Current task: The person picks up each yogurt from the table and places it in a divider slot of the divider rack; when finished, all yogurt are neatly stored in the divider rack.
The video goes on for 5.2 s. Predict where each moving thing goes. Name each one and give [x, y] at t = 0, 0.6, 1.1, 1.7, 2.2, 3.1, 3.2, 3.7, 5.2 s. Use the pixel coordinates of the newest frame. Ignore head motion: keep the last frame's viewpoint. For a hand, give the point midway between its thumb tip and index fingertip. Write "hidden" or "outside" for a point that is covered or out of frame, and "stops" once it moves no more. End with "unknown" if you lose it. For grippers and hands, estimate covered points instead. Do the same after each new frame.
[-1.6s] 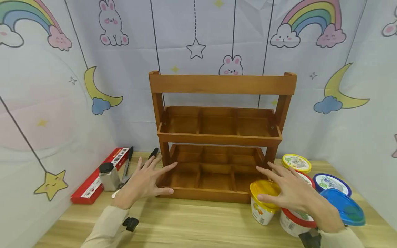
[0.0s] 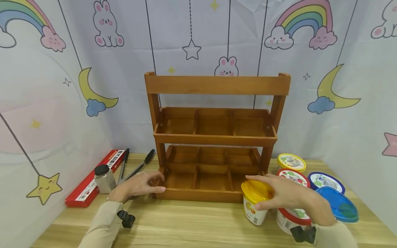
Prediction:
yogurt cup with translucent yellow lid: [256, 201] [248, 193] [235, 185] [217, 176] [196, 169] [185, 171] stops
right hand: [246, 189] [239, 181] [227, 173] [208, 165] [189, 162] [180, 167] [179, 167] [177, 170] [190, 172]

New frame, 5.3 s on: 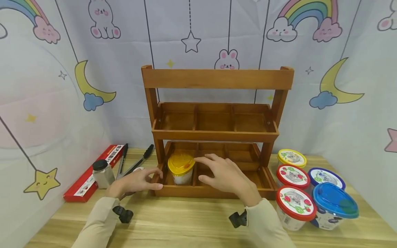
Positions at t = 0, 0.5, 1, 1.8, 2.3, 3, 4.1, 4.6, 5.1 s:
red-lidded strawberry yogurt cup: [295, 209] [295, 209] [295, 209] [295, 209] [295, 208] [296, 209] [292, 208] [285, 200] [271, 192]
right hand: [193, 168] [212, 170] [232, 175] [264, 194] [278, 199] [280, 201] [276, 199] [270, 191] [257, 182]

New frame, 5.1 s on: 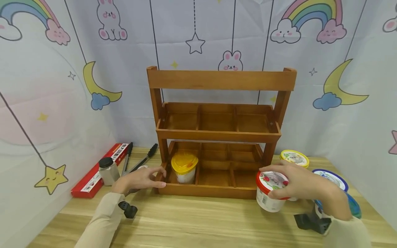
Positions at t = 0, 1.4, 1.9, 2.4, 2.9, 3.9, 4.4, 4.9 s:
red-lidded strawberry yogurt cup: [272, 190] [231, 167] [228, 168] [225, 170] [223, 172] stops
right hand: [259, 181] [223, 164] [219, 170] [216, 172] [214, 173] [216, 173] [221, 174] [228, 174]

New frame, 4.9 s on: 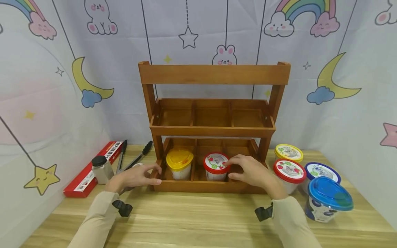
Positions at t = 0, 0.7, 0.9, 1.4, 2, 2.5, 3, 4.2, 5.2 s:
yogurt cup with translucent blue lid: [327, 200] [327, 200] [327, 200] [327, 200] [327, 200] [327, 200] [328, 203] [310, 196] [284, 173]
right hand: [223, 170] [232, 170] [236, 169] [256, 171] [282, 174] [296, 180] [309, 185] [293, 178] [273, 159]

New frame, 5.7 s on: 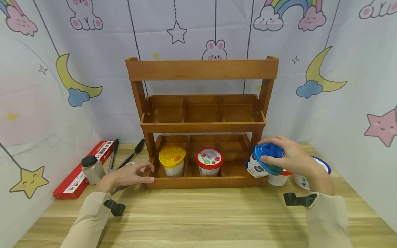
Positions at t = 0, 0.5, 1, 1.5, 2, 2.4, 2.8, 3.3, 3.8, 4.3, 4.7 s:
yogurt cup with translucent blue lid: [265, 161] [258, 160] [253, 161] [251, 163] stops
right hand: [255, 150] [248, 152] [242, 153] [240, 156] [237, 154] [235, 154] [236, 156] [242, 156] [249, 155] [257, 154] [261, 155]

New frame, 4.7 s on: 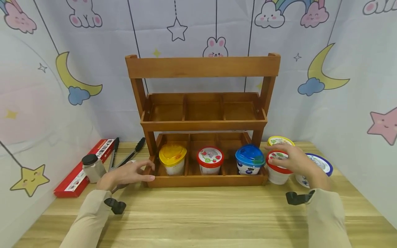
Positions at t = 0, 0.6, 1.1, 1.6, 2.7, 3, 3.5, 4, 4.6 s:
red-lidded strawberry yogurt cup: [279, 167] [279, 167] [279, 169] [279, 170] [283, 160] [284, 155] [280, 151] [273, 148] [255, 144]
right hand: [262, 154] [267, 158] [268, 161] [267, 163] [271, 153] [271, 150] [266, 147] [261, 144] [251, 142]

